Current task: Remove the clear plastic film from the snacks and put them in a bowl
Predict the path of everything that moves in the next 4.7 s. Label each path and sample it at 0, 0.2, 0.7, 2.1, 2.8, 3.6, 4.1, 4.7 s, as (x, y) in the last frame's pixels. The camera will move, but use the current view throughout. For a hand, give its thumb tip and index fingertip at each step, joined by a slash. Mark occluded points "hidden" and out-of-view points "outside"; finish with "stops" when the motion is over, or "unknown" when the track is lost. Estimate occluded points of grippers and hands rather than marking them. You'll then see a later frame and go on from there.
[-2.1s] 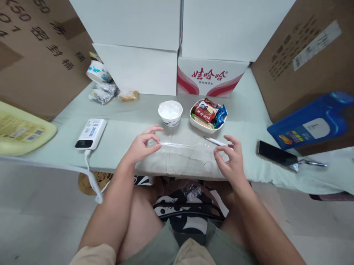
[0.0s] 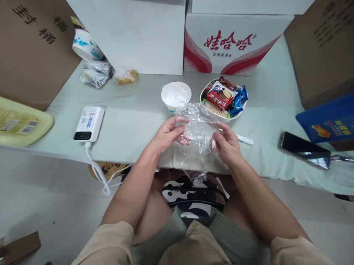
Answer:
clear plastic film sheet: (196, 140) (193, 147) (190, 145) (200, 141) (207, 131) (178, 97) (172, 101) hidden
left hand: (187, 127)/(188, 124) (186, 133)/(185, 133) (184, 136)/(183, 130) (193, 140)/(191, 130) (211, 138)/(205, 122) (171, 120)/(171, 131) (167, 117)/(165, 130) (163, 115)/(162, 117)
right hand: (213, 132)/(207, 126) (212, 138)/(207, 135) (211, 147)/(201, 150) (212, 137)/(216, 125) (212, 137)/(212, 131) (181, 93)/(178, 89) (180, 99)/(177, 99) (171, 116)/(168, 115)

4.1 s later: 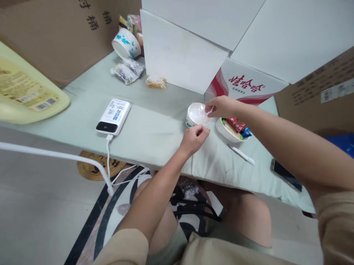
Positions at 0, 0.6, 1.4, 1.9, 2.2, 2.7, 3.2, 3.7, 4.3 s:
yellow snack packet: (157, 83) (157, 83) (157, 83) (157, 83) (157, 83) (154, 85) (237, 139) (222, 138) (221, 140)
clear plastic film wrapper: (154, 81) (154, 81) (154, 81) (154, 81) (154, 81) (152, 82) (236, 135) (223, 135) (223, 137)
left hand: (210, 127)/(202, 137) (196, 124)/(195, 126) (197, 124)/(196, 126) (196, 124)/(195, 126) (193, 120)/(194, 126) (192, 122)/(191, 126) (225, 142)/(218, 137) (235, 135)/(221, 127) (232, 144)/(223, 131)
right hand: (210, 115)/(206, 113) (196, 126)/(195, 125) (200, 124)/(191, 120) (202, 126)/(195, 121) (193, 106)/(188, 102) (162, 95)/(155, 89) (240, 147)/(256, 140) (246, 152)/(242, 147) (250, 152)/(238, 153)

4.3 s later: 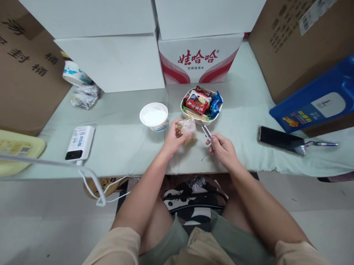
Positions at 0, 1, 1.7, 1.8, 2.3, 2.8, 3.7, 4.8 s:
yellow snack packet: (186, 131) (209, 143) (206, 140) (205, 140) (205, 143) (196, 140) (195, 146) (209, 144)
clear plastic film wrapper: (188, 128) (209, 138) (204, 135) (202, 136) (204, 140) (193, 139) (201, 143) (191, 141)
white pen-shaped craft knife: (207, 133) (238, 139) stops
left hand: (190, 134)/(183, 122) (207, 137)/(199, 136) (198, 138)/(199, 136) (193, 133)/(193, 135) (196, 138)/(196, 139) (178, 124)/(176, 124) (185, 140)/(182, 143) (179, 126)/(177, 129)
right hand: (210, 136)/(205, 140) (215, 143)/(211, 135) (219, 142)/(216, 136) (222, 140)/(218, 138) (220, 143)/(215, 142) (214, 146)/(215, 139) (221, 143)/(225, 146) (206, 147)/(211, 131)

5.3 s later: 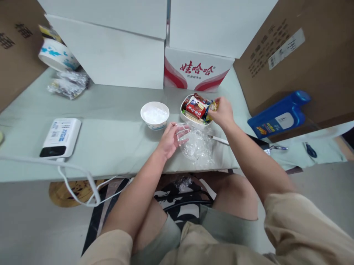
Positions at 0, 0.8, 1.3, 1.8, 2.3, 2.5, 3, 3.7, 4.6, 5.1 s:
yellow snack packet: (212, 108) (207, 114) stops
clear plastic film wrapper: (196, 145) (194, 147) (194, 150) (194, 149) (194, 151) (194, 151) (192, 151) (199, 154) (189, 156) (191, 156)
small red snack packet: hidden hidden (210, 109) (207, 100) (197, 110) stops
left hand: (181, 124)/(177, 128) (181, 127)/(177, 130) (183, 128)/(178, 131) (182, 127)/(178, 130) (184, 129)/(179, 133) (184, 129)/(179, 133) (177, 127)/(177, 131) (185, 152)/(182, 146) (184, 149)/(182, 139) (178, 146)/(177, 137)
right hand: (210, 112)/(213, 104) (204, 121)/(202, 113) (202, 114)/(202, 107) (206, 107)/(206, 99) (197, 114)/(193, 114) (198, 112)/(193, 107) (214, 137)/(211, 132) (205, 161)/(200, 148) (197, 163)/(195, 149) (204, 159)/(203, 145)

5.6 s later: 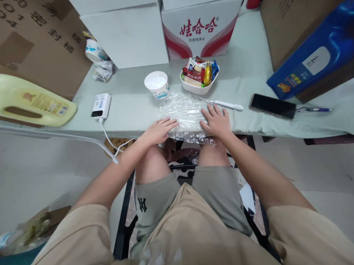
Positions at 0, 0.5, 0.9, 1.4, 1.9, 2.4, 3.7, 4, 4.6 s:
clear plastic film wrapper: (188, 118) (189, 116) (191, 116) (191, 115) (193, 114) (193, 113) (178, 122) (179, 126) (194, 138)
left hand: (166, 136)/(178, 125) (163, 126)/(172, 125) (166, 119)/(166, 122) (170, 108)/(166, 109) (171, 104)/(170, 108) (170, 100)/(170, 102) (162, 101)/(165, 103) (164, 100)/(163, 100) (180, 138)/(182, 144)
right hand: (200, 121)/(200, 111) (209, 137)/(209, 117) (225, 128)/(219, 119) (221, 109)/(220, 114) (218, 113)/(220, 108) (220, 119)/(214, 109) (189, 127)/(187, 111) (194, 133)/(194, 131) (196, 146)/(200, 153)

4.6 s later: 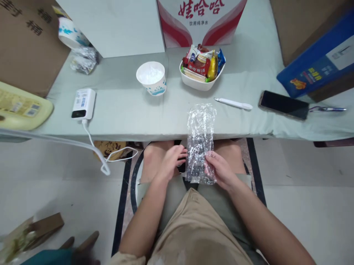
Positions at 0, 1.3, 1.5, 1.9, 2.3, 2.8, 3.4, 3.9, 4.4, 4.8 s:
clear plastic film wrapper: (200, 143) (194, 142) (195, 145) (197, 152) (196, 155) (194, 162) (200, 181) (196, 178) (200, 191) (200, 174)
left hand: (184, 142)/(184, 149) (191, 156)/(187, 157) (190, 155)/(188, 152) (193, 173)/(183, 150) (189, 174)/(188, 162) (186, 179)/(189, 174) (190, 175)/(188, 171) (190, 173)/(191, 172) (182, 183)/(185, 181) (186, 176)/(181, 160)
right hand: (204, 154)/(207, 159) (205, 150)/(208, 143) (199, 152)/(203, 148) (208, 176)/(217, 150) (211, 173)/(207, 161) (210, 179)/(209, 178) (206, 181)/(205, 172) (202, 180)/(201, 177) (222, 182)/(215, 190) (209, 176)/(213, 167)

